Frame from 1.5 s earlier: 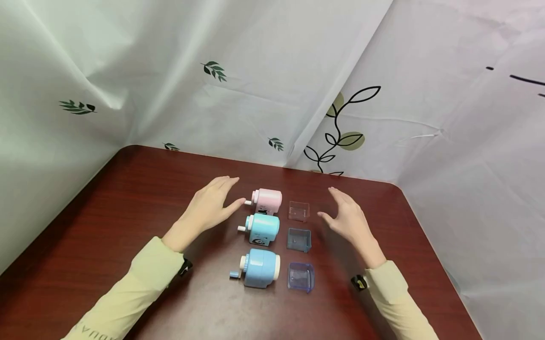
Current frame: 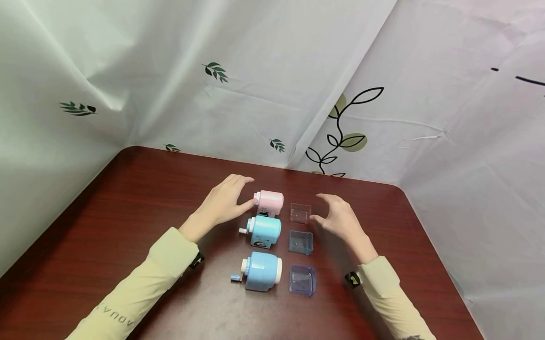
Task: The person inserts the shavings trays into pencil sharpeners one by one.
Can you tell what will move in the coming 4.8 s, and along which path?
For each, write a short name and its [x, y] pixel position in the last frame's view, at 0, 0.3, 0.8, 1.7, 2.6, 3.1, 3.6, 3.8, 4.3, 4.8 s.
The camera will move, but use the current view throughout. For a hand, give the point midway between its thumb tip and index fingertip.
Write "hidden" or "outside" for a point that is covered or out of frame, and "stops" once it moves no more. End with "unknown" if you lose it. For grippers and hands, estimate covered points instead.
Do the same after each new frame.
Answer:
left hand: [249, 191] [252, 191] [258, 194] [263, 197] [268, 201] stops
right hand: [312, 207] [310, 207] [308, 209] [303, 212] [301, 213] [300, 215] [300, 215] [300, 215] [300, 216] [294, 214]

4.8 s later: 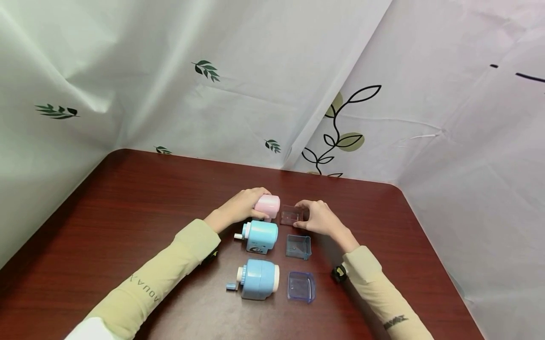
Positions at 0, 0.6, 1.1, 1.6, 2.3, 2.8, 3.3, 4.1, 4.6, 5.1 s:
clear pink shavings tray: [291, 215] [288, 215] [286, 215] [284, 216] [281, 217] stops
right hand: [291, 217] [288, 217] [286, 217] [282, 217] [277, 218] stops

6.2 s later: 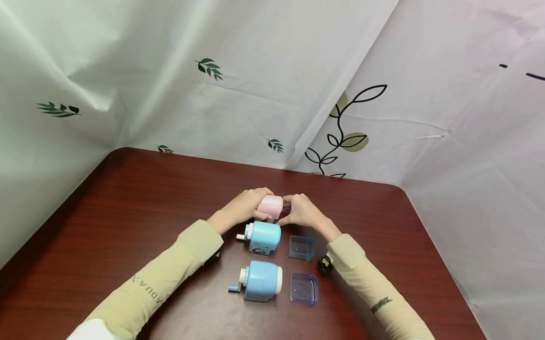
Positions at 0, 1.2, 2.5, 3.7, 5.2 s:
left hand: [268, 209] [268, 208] [266, 202] [267, 226] [267, 238]
right hand: [273, 216] [269, 216] [292, 213] [304, 239] [302, 253]

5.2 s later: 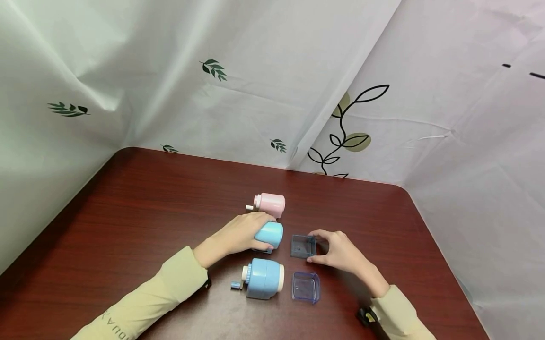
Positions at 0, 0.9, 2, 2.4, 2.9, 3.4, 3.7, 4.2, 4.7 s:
clear teal shavings tray: [303, 246] [302, 246] [291, 244] [288, 243] [285, 244] stops
right hand: [304, 251] [304, 251] [292, 248] [287, 247] [283, 247] [281, 246] stops

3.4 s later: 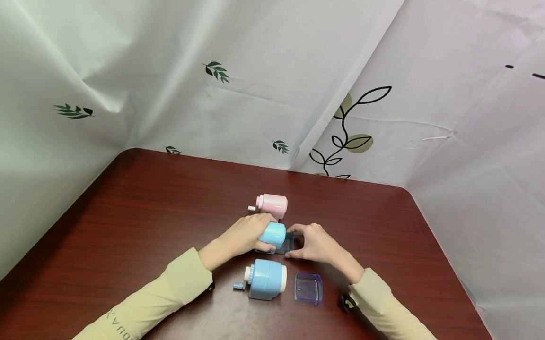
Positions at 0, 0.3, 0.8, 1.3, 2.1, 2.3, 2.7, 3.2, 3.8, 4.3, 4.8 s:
right hand: [283, 247] [281, 246] [278, 247] [280, 247] [278, 248] [277, 248] [275, 248] [275, 246] [274, 247] [280, 238] [293, 242]

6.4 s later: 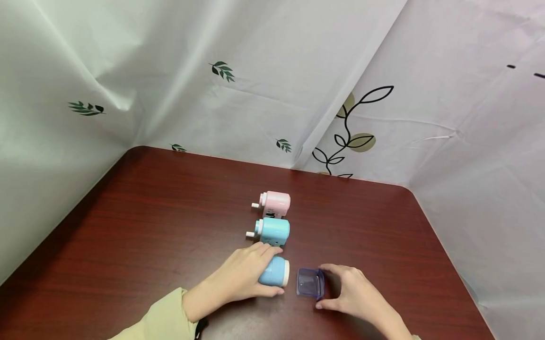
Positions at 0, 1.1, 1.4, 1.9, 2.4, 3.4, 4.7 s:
clear purple shavings tray: [310, 283] [309, 282] [307, 282] [301, 279] [297, 278] [293, 279] [287, 287]
right hand: [314, 290] [309, 288] [308, 287] [300, 284] [295, 283] [284, 283] [278, 284]

